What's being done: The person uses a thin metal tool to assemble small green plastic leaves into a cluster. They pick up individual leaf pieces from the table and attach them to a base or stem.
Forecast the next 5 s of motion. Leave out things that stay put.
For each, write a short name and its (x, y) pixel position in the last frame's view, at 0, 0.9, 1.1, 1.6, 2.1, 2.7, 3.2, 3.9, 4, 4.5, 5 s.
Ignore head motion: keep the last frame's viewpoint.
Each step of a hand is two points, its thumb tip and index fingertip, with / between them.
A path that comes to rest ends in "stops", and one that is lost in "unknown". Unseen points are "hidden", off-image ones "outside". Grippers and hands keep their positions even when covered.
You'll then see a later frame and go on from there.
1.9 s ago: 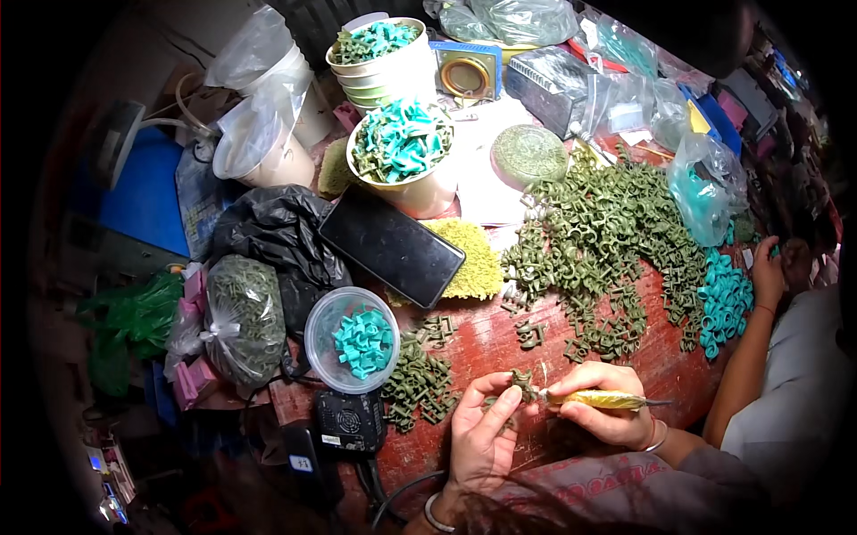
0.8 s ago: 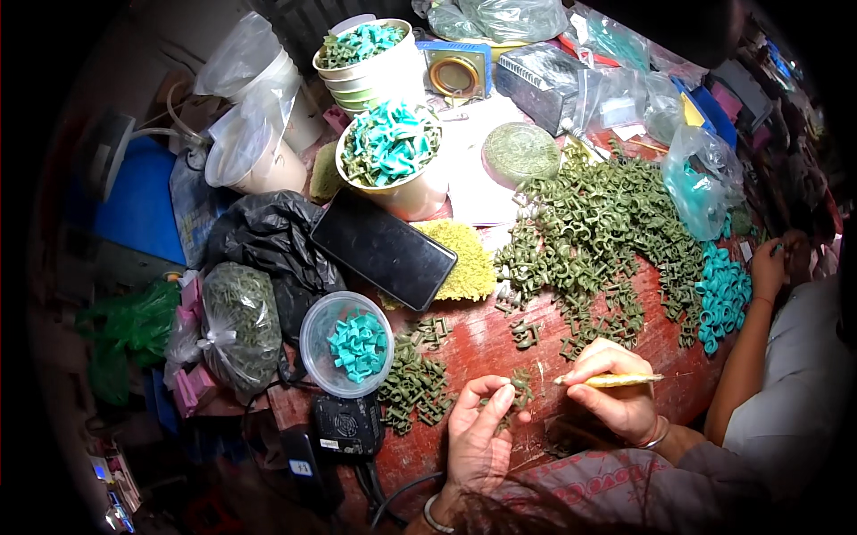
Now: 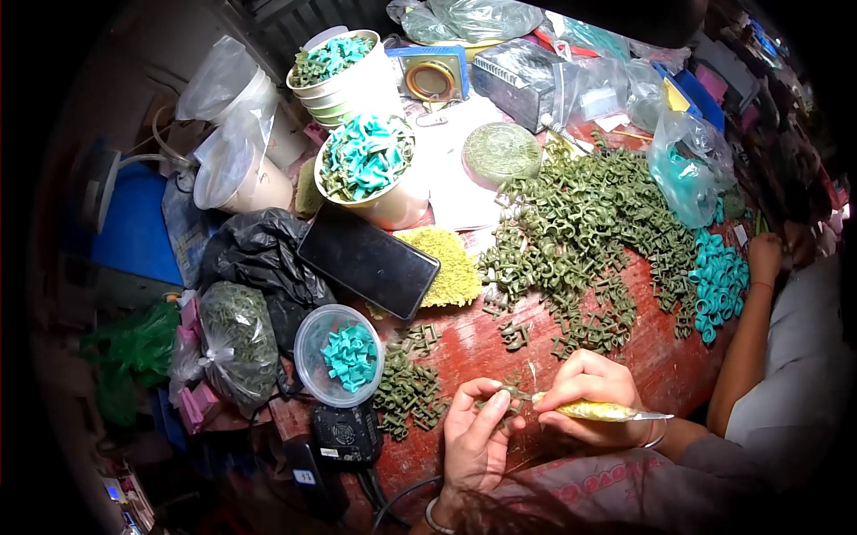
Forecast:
yellow-handled metal tool: (599, 412) (610, 386) (609, 384) (599, 399) (638, 355) (582, 376) (594, 386) (592, 385) (593, 384) (599, 397) (604, 406)
cluster of olive green plastic pieces: (512, 403) (518, 401) (510, 402) (507, 410) (534, 428) (521, 422) (509, 416) (502, 413) (506, 413) (497, 413) (495, 410)
small olive green plastic piece: hidden hidden hidden hidden (567, 348) (557, 374) (547, 395) (534, 393) (533, 393) (524, 396) (527, 397)
left hand: (493, 398)/(491, 383) (508, 398)/(509, 378) (515, 403)/(511, 379) (529, 410)/(523, 384) (558, 424)/(560, 404) (523, 398)/(526, 391) (535, 402)/(532, 374) (532, 401)/(521, 376) (537, 403)/(523, 375) (521, 399)/(518, 378) (519, 398)/(514, 376)
right hand: (546, 419)/(543, 405) (558, 396)/(560, 380) (557, 395)/(559, 379) (548, 415)/(547, 397) (596, 341)/(590, 326) (572, 363)/(566, 345) (556, 386)/(555, 373) (550, 392)/(547, 369) (551, 389)/(550, 366) (571, 409)/(563, 371) (552, 403)/(552, 388)

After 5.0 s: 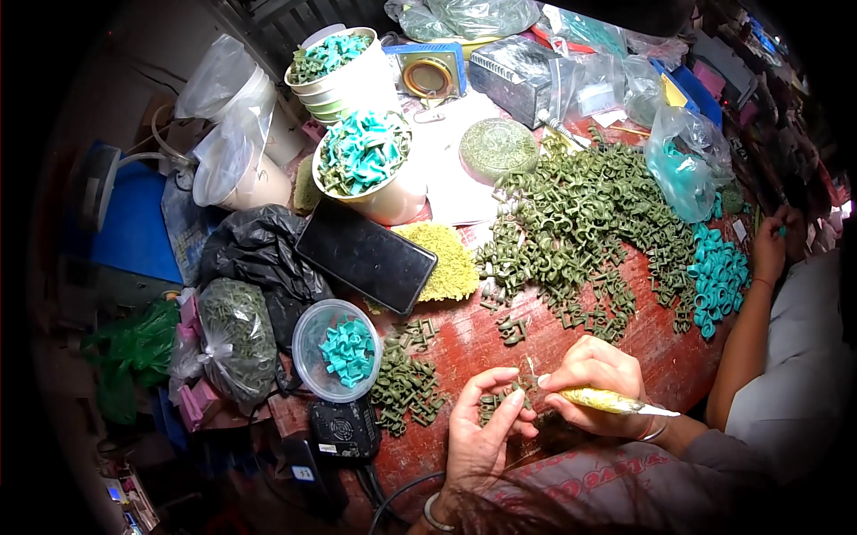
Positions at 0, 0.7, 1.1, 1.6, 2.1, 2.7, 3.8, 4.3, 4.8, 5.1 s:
yellow-handled metal tool: (600, 400) (597, 409) (601, 408) (595, 379) (607, 383) (600, 381) (554, 377) (542, 370) (562, 385) (595, 379)
small olive green plastic piece: (512, 329) (512, 329) (512, 329) (512, 329) (512, 329) (512, 329) (521, 333) (522, 356) (523, 380) (515, 377)
left hand: (515, 394)/(510, 371) (519, 397)/(514, 372) (525, 401)/(523, 376) (518, 403)/(511, 379) (522, 402)/(514, 378) (494, 385)/(522, 381) (508, 389)/(503, 380) (504, 386)/(504, 379) (505, 393)/(506, 380) (505, 394)/(504, 379)
right hand: (548, 398)/(547, 382) (544, 403)/(541, 391) (544, 404)/(545, 391) (544, 396)/(544, 381) (557, 399)/(558, 383) (555, 394)/(553, 378) (545, 365)/(539, 347) (536, 360)/(529, 340) (543, 398)/(532, 365) (557, 398)/(547, 343)

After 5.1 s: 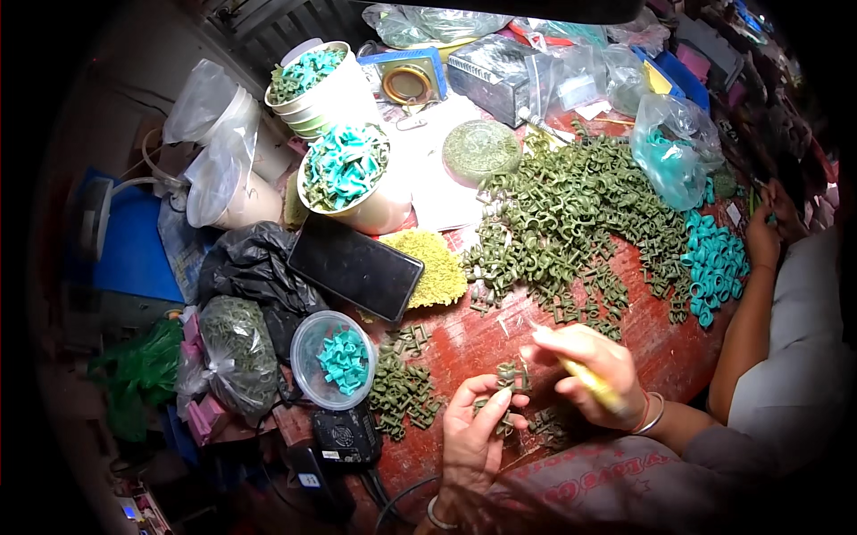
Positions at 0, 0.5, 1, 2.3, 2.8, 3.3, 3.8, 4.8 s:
yellow-handled metal tool: (587, 377) (589, 396) (597, 402) (585, 410) (594, 414) (589, 404) (591, 411) (585, 405)
left hand: (501, 394)/(500, 379) (499, 396)/(495, 379) (498, 394)/(495, 379) (493, 389)/(503, 372) (490, 388)/(502, 371) (480, 391)/(497, 373) (481, 390)/(496, 375) (482, 383)/(498, 362)
right hand: (549, 397)/(536, 344) (540, 400)/(537, 383) (543, 401)/(542, 383) (536, 404)/(533, 387) (543, 403)/(541, 386) (537, 405)/(532, 391) stops

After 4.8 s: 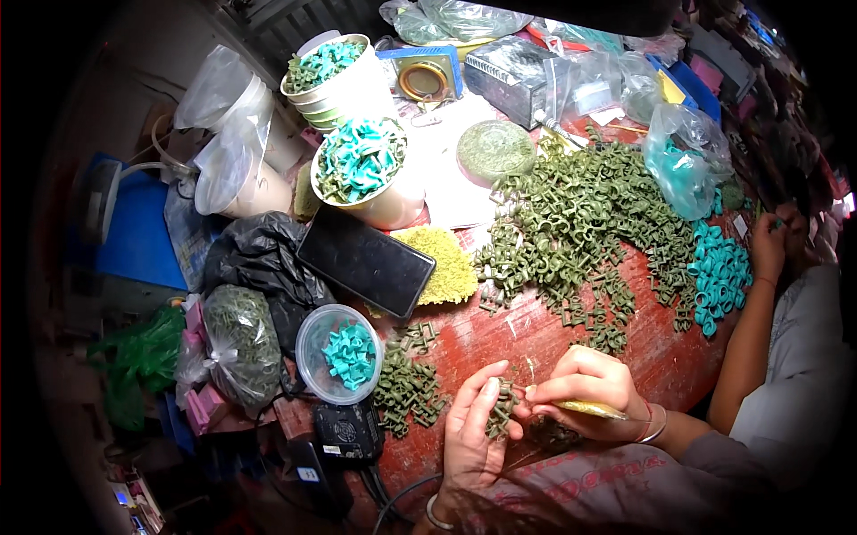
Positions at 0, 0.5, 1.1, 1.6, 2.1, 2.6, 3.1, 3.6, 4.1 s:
yellow-handled metal tool: (588, 408) (589, 410) (604, 413) (591, 418) (581, 432) (605, 385) (583, 410) (584, 416) (581, 407)
small olive green plastic piece: (508, 393) (509, 394) (509, 394) (515, 392) (520, 395) (517, 391) (521, 386) (525, 383) (525, 378)
left hand: (486, 384)/(502, 363) (487, 386)/(503, 373) (489, 385)/(501, 378) (491, 387)/(501, 382) (498, 388)/(505, 385) (492, 387)/(503, 384) (500, 389)/(512, 380) (527, 403)/(517, 371) (525, 406)/(518, 369)
right hand: (539, 409)/(535, 394) (541, 409)/(533, 397) (546, 415)/(545, 403) (540, 415)/(534, 404) (545, 425)/(529, 407) (552, 397)/(551, 381) (548, 399)/(541, 384) (538, 412)/(539, 396) (539, 403)/(536, 380)

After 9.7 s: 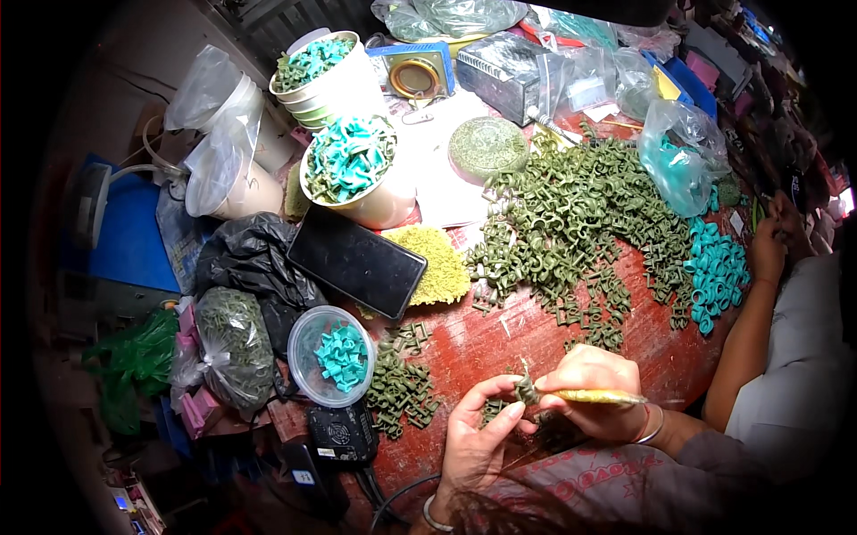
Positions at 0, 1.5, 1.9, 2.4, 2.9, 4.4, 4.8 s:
small olive green plastic piece: (526, 391) (519, 385) (519, 385) (521, 387) (509, 381) (502, 383) (498, 385)
left hand: (517, 406)/(514, 378) (516, 405)/(504, 378) (520, 405)/(507, 380) (520, 405)/(508, 381) (502, 398)/(493, 379) (506, 400)/(494, 363) (499, 404)/(487, 372)
right hand: (540, 399)/(542, 382) (542, 397)/(544, 384) (541, 400)/(543, 387) (540, 398)/(542, 384) (549, 392)/(551, 377) (550, 385)/(549, 374) (544, 398)/(544, 381)

